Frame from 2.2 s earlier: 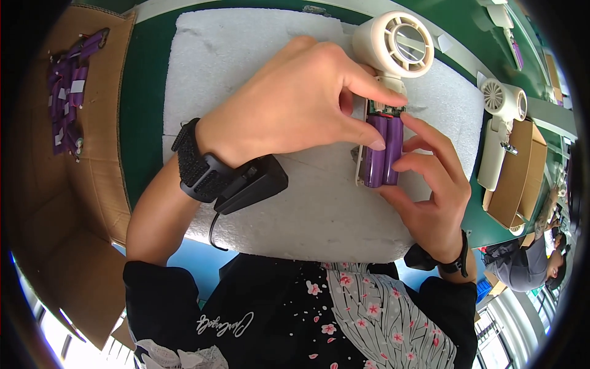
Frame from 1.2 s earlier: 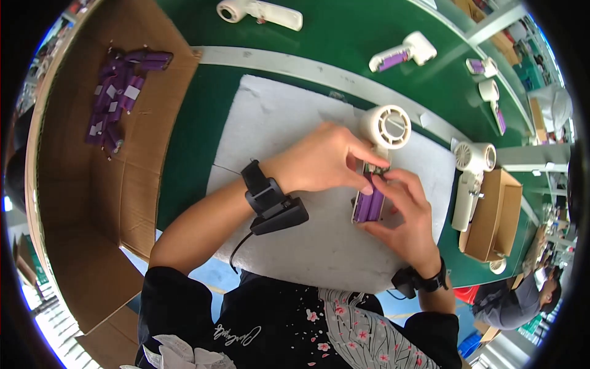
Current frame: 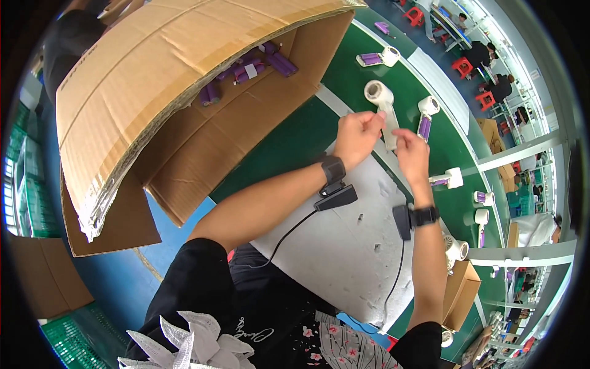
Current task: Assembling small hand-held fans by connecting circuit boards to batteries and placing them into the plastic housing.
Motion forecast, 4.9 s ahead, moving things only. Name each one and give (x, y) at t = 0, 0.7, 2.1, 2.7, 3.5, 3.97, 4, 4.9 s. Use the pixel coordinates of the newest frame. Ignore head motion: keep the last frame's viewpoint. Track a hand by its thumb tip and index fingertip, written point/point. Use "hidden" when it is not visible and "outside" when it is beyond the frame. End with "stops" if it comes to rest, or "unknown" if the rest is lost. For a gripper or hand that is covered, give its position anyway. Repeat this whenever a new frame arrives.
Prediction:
white hand-held fan housing: (385, 111) (399, 223) (409, 228) stops
purple battery pack: hidden hidden (395, 238) (393, 245) (399, 245) (399, 241) (399, 241) (412, 253)
left hand: (384, 115)/(381, 131) (250, 68)/(250, 53) (388, 251)/(404, 227) (382, 258)/(397, 234) (395, 260)/(400, 237) (394, 258)/(394, 236) (394, 258)/(394, 236) (396, 262)/(399, 254)
right hand: (401, 139)/(395, 133) (394, 257)/(388, 259) (402, 253)/(409, 244) (402, 255)/(410, 249) (406, 256)/(414, 252) (411, 256)/(422, 249) (412, 257)/(423, 248) (433, 253)/(421, 235)

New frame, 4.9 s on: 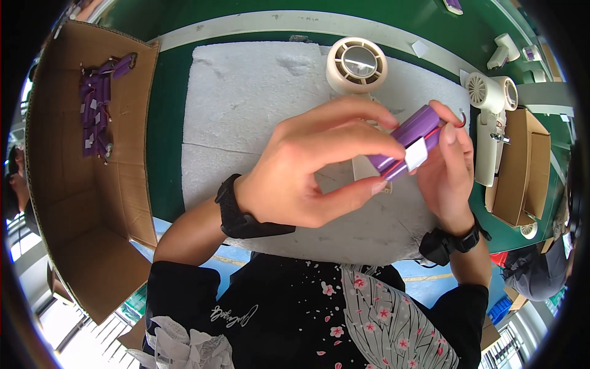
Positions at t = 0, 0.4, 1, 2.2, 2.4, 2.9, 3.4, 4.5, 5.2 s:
purple battery pack: (407, 143) (436, 139) (404, 164) (402, 169) (401, 166) (404, 165) (414, 165) (398, 176) (399, 178)
small green circuit board: hidden (335, 119) (361, 144) (357, 146) (362, 149) (371, 156) (360, 143) (359, 141) (362, 135)
left hand: (376, 175)/(365, 165) (347, 145)/(343, 112) (354, 157)/(364, 137) (354, 154)/(370, 140) (350, 153)/(372, 146) (360, 158)/(383, 155) (354, 157)/(369, 149) (366, 157)/(372, 145) (362, 150)/(372, 141)
right hand: (453, 125)/(418, 96) (455, 105)/(431, 101) (380, 156)/(385, 147) (378, 156)/(386, 143) (379, 156)/(386, 142) (381, 156)/(387, 142) (381, 165)/(391, 142) (383, 156)/(383, 147) (380, 157)/(380, 147)

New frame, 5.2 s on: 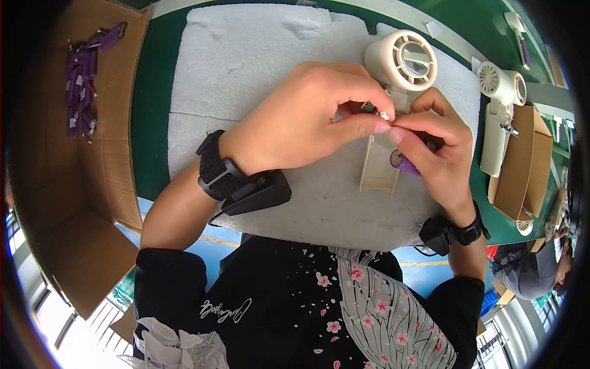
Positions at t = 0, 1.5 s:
small green circuit board: (372, 110) (383, 102)
left hand: (371, 126)/(383, 117) (369, 123)/(398, 98)

